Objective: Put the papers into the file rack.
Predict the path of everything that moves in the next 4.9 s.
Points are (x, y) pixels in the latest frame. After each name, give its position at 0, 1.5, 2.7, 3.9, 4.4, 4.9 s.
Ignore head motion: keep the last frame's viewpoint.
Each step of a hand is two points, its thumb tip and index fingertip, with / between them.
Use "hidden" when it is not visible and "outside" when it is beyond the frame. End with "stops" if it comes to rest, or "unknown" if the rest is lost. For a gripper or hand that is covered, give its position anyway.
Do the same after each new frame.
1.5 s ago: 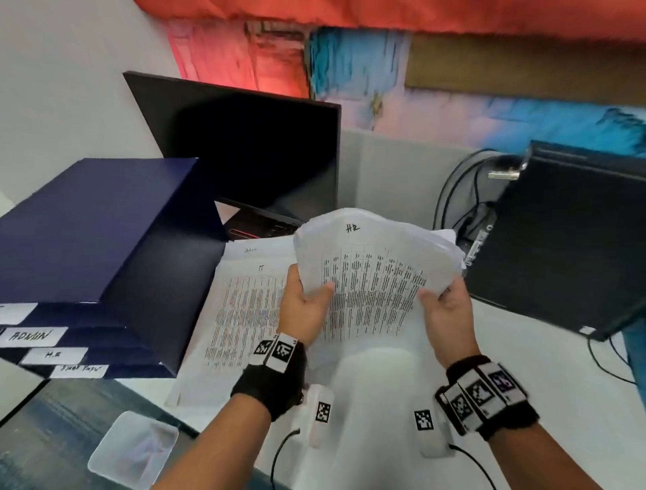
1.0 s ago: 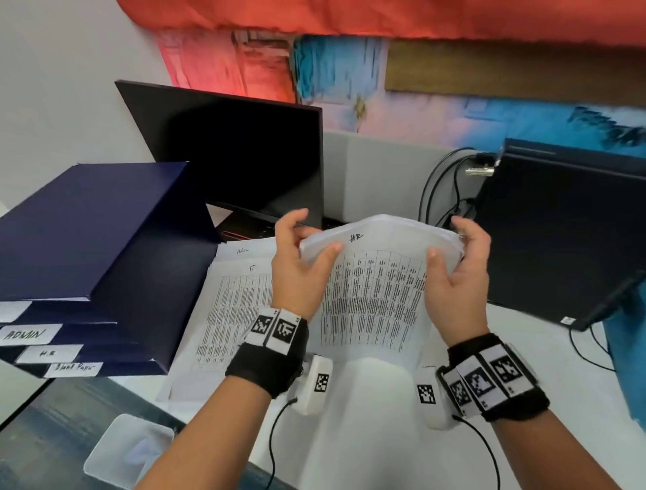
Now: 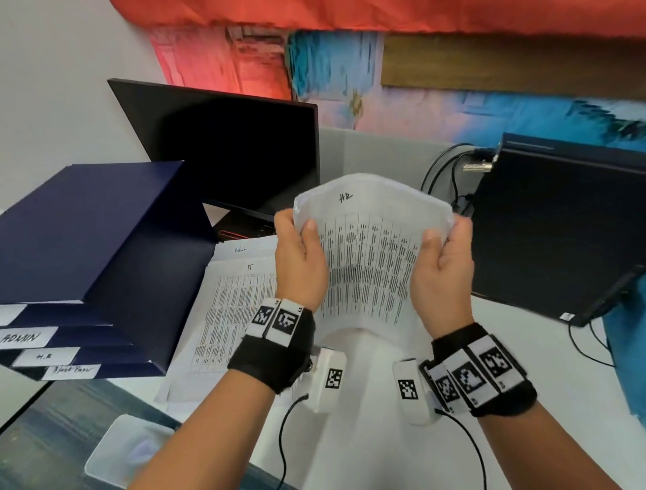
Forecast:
stack of printed papers marked HR: (370, 263) (330, 279) (81, 463) (59, 400) (71, 361) hidden
left hand: (309, 220)/(306, 218) (272, 262)/(270, 246) outside/(4, 440) (4, 426)/(16, 418) (23, 384)/(20, 385) (26, 384)/(28, 376)
right hand: (432, 230)/(432, 218) (376, 274)/(383, 262) (135, 429)/(133, 412) (113, 366)/(107, 362) (115, 378)/(115, 362) (112, 355)/(120, 348)

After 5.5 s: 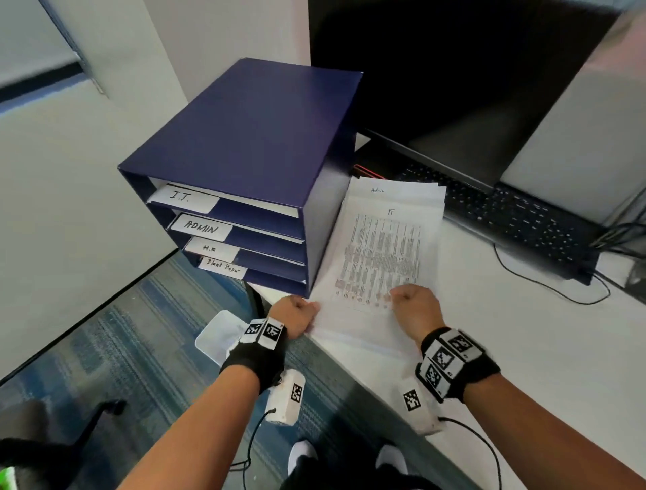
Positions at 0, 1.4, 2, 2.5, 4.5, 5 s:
stack of printed papers marked IT: (380, 265) (393, 262) (392, 260) (395, 264) hidden (450, 240)
left hand: (319, 303)/(310, 317) (376, 296)/(358, 261) (367, 311)/(355, 261) (367, 310)/(354, 259) unknown
right hand: (400, 298)/(383, 298) (432, 263)/(436, 256) (413, 230)/(432, 213) (433, 255)/(416, 238) unknown

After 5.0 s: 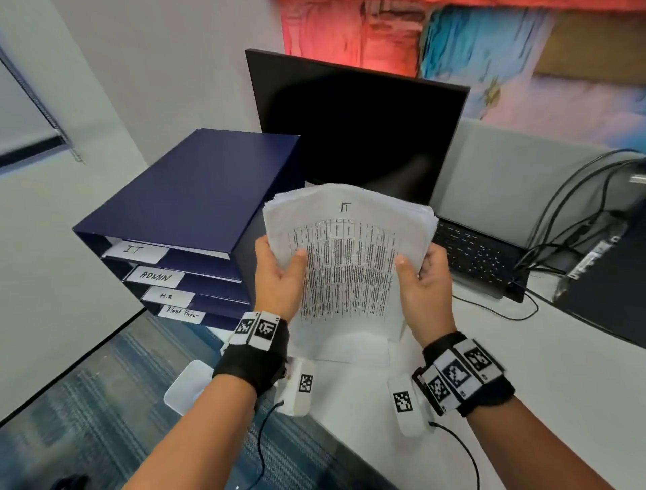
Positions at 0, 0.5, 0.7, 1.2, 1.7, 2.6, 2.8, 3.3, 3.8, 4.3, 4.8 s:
stack of printed papers marked IT: (348, 271) (349, 266) (348, 272) (348, 267) (338, 243) (177, 371) (170, 377) (162, 305) (168, 269) (156, 249) (185, 251)
left hand: (301, 249)/(285, 236) (301, 216)/(288, 173) (290, 211)/(285, 184) (302, 234)/(286, 221) (278, 233)/(278, 213) (106, 350)/(109, 346) (97, 352)/(101, 349) (93, 356)/(103, 347) (108, 275)/(99, 273) (96, 252)/(76, 250) (196, 315)/(198, 320)
right hand: (400, 255)/(408, 244) (402, 237)/(418, 198) (416, 224)/(419, 192) (404, 251)/(407, 235) (390, 247)/(394, 236) (230, 347)/(222, 340) (223, 354)/(211, 343) (214, 291)/(215, 288) (200, 297)/(189, 285) (205, 260)/(206, 247) (210, 286)/(203, 289)

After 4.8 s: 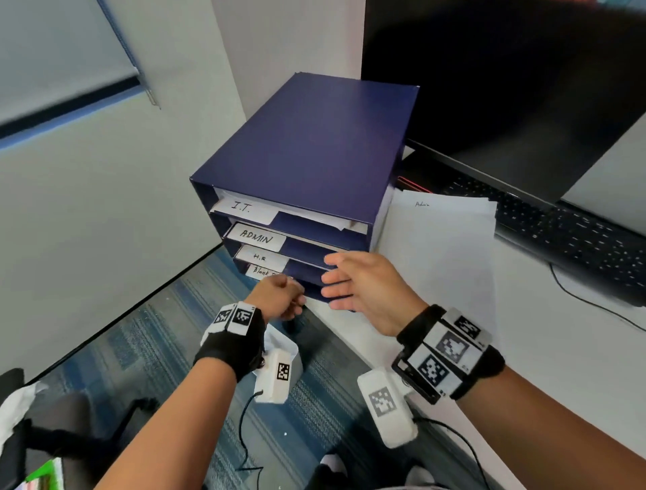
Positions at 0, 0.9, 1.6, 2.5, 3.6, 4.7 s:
stack of blank white papers: (442, 263) (442, 263) (450, 269) (449, 262) (513, 246) (403, 312)
left hand: (297, 283)/(301, 289) (393, 318)/(370, 312) (421, 303)/(397, 269) (423, 302)/(401, 264) (445, 229)/(432, 212) (353, 309)/(336, 290)
right hand: (335, 258)/(322, 260) (477, 331)/(474, 330) (484, 239)/(488, 228) (471, 274)/(468, 257) (548, 256)/(569, 228) (450, 295)/(445, 274)

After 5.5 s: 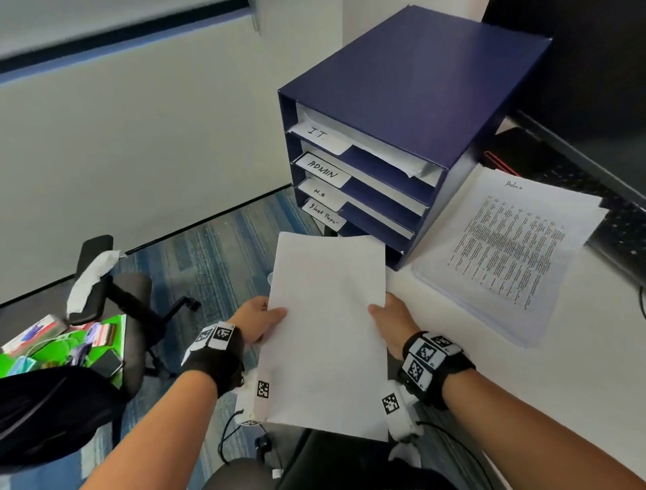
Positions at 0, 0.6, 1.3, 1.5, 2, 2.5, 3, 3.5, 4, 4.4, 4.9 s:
stack of blank white papers: (328, 328) (332, 269) (344, 227) stops
stack of printed papers marked Admin: (505, 250) (505, 250) (505, 250) (505, 250) (505, 250) (515, 259) (519, 271) (513, 275) (489, 312) (493, 322) (586, 221)
left hand: (287, 311)/(279, 313) (280, 267)/(285, 259) (318, 209)/(311, 207) (327, 239)/(323, 239) (440, 286)/(443, 292) (450, 266)/(445, 251) (473, 291)/(481, 272) (485, 268)/(474, 257) (462, 279)/(444, 258) (477, 269)/(462, 256) (548, 181)/(548, 163)
right hand: (374, 309)/(365, 300) (370, 278)/(369, 278) (372, 253)/(374, 245) (396, 269)/(391, 263) (516, 306)/(501, 302) (538, 332)/(532, 342) (548, 341)/(555, 322) (547, 346)/(553, 324) (558, 326)/(578, 319) (559, 337)/(574, 315) outside

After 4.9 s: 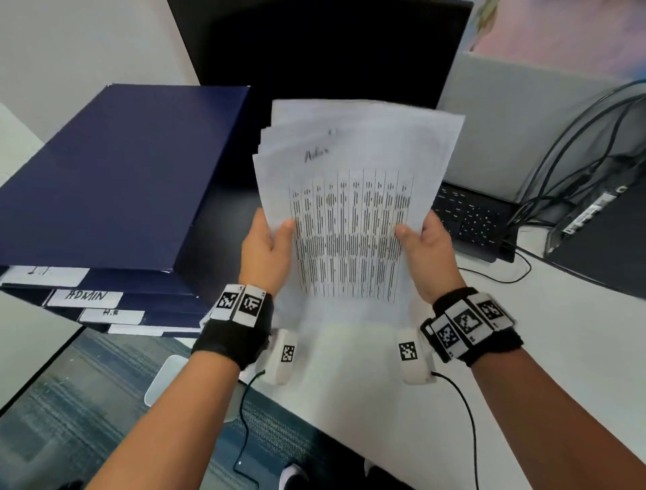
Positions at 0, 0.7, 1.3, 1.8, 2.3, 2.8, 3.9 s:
stack of printed papers marked Admin: (349, 222) (341, 206) (349, 218) (261, 194) (109, 380) (155, 455) (142, 300)
left hand: (289, 219)/(284, 202) (274, 172)/(272, 168) (294, 213)/(291, 197) (150, 187)/(125, 178) outside (62, 451)/(52, 447) (67, 299)/(52, 296)
right hand: (400, 224)/(399, 208) (402, 200)/(407, 182) (393, 226)/(397, 212) (321, 197)/(315, 179) (179, 342)/(164, 334) (208, 415)/(198, 403) (175, 336)/(164, 323)

